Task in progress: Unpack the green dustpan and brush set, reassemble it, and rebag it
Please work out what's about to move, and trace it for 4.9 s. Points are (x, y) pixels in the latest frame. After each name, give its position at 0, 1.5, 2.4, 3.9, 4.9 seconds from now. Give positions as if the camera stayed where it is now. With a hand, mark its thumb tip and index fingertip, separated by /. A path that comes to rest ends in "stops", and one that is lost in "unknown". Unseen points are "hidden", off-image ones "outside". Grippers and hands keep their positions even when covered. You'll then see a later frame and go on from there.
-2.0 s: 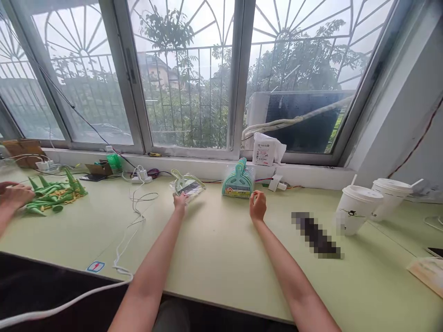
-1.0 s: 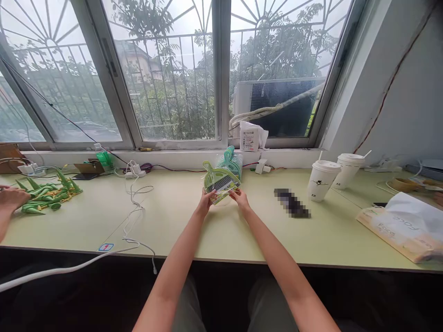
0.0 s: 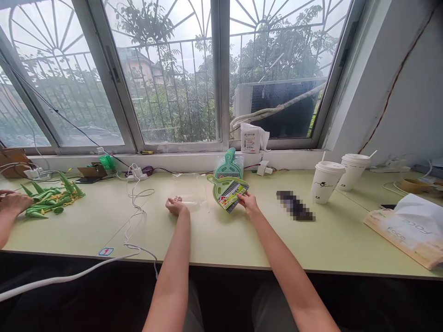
light green dustpan: (228, 192) (231, 201) (227, 201) (248, 213) (248, 221)
green hand brush with grey bristles: (228, 193) (231, 203) (248, 193) (249, 207) (248, 219)
clear plastic bag: (188, 191) (183, 200) stops
colourful paper label card: (233, 196) (264, 198) stops
left hand: (170, 198)/(172, 195) (218, 193)/(220, 197) (215, 193)/(218, 197) (230, 205)/(231, 210) (226, 207)/(233, 202)
right hand: (235, 194)/(239, 191) (258, 194)/(255, 191) (250, 184)/(242, 187) (238, 202)/(238, 200) (238, 213)/(240, 211)

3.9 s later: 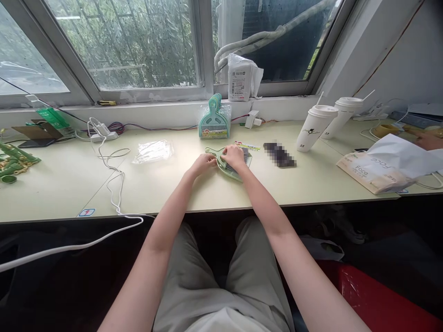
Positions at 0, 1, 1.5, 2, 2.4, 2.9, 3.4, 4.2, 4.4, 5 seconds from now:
light green dustpan: (233, 166) (232, 173) (231, 167) (226, 155) (206, 139) (193, 142) (206, 143) (212, 146) (212, 146) (212, 154)
green hand brush with grey bristles: (234, 160) (232, 171) (232, 165) (221, 160) (204, 144) (195, 144) (205, 144) (211, 146) (212, 146) (212, 154)
clear plastic bag: (154, 151) (154, 151) (154, 151) (154, 151) (154, 151) (154, 151) (154, 151) (154, 151) (154, 151) (174, 151)
colourful paper label card: (247, 147) (247, 147) (247, 147) (247, 147) (242, 147) (224, 156) (212, 149) (218, 149) (219, 148) (220, 153)
left hand: (215, 160)/(215, 164) (210, 162)/(217, 156) (210, 160)/(215, 163) (217, 151)/(215, 144) (195, 144)/(194, 142) (190, 145)/(189, 142) (208, 150)/(202, 141) (189, 146)/(190, 146) (178, 155)/(178, 151) (182, 156)/(180, 156)
right hand: (223, 156)/(223, 155) (222, 166)/(225, 164) (221, 163)/(222, 161) (219, 148)/(221, 143) (233, 149)/(234, 150) (222, 153)/(222, 151) (208, 153)/(209, 142) (220, 148)/(223, 144) (220, 148)/(224, 143) (223, 155)/(224, 150)

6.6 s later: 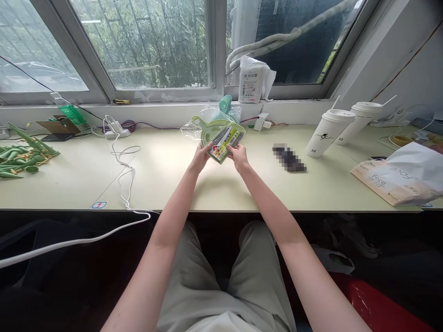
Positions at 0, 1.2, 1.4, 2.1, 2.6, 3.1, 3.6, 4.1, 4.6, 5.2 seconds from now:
light green dustpan: (220, 136) (227, 132) (228, 132) (228, 130) (235, 128) (231, 127) (232, 126) (232, 127) (233, 127) (225, 130)
green hand brush with grey bristles: (220, 137) (227, 134) (228, 134) (228, 132) (235, 129) (231, 129) (232, 129) (232, 130) (233, 129) (226, 132)
clear plastic bag: (206, 125) (212, 123) (213, 123) (215, 122) (221, 119) (219, 119) (218, 120) (220, 121) (224, 120) (226, 124)
colourful paper label card: (226, 143) (232, 142) (233, 141) (234, 138) (239, 137) (236, 136) (237, 137) (238, 136) (237, 136) (232, 140)
right hand: (224, 143)/(228, 143) (232, 140)/(239, 135) (232, 140)/(239, 136) (232, 140)/(241, 134) (241, 139)/(248, 135) (238, 139)/(246, 134) (239, 139)/(244, 135) stops

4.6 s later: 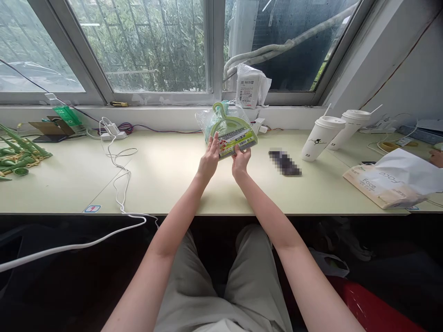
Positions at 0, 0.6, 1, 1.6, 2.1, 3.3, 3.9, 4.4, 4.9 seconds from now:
light green dustpan: (230, 131) (222, 134) (224, 134) (222, 135) (222, 134) (224, 135) (224, 136) (223, 138) (210, 139)
green hand brush with grey bristles: (230, 134) (224, 136) (225, 136) (223, 137) (223, 136) (224, 137) (224, 138) (223, 140) (210, 141)
clear plastic bag: (221, 125) (224, 128) (225, 137) (224, 140) (223, 139) (224, 139) (224, 140) (223, 142) (210, 140)
colourful paper label card: (235, 140) (229, 144) (229, 144) (227, 144) (228, 143) (229, 143) (229, 144) (227, 147) (213, 146)
left hand: (216, 152)/(223, 139) (215, 140)/(218, 139) (219, 145)/(218, 140) (216, 146)/(212, 140) (217, 148)/(212, 140) (220, 151)/(214, 141) (221, 150)/(214, 140) (218, 151)/(212, 141) (201, 149)/(200, 145)
right hand: (237, 143)/(242, 140) (233, 142)/(239, 138) (232, 144)/(238, 139) (225, 148)/(233, 140) (224, 147)/(233, 138) (224, 148)/(234, 137) (224, 148)/(234, 137) (231, 147)/(233, 145) (230, 153)/(234, 140)

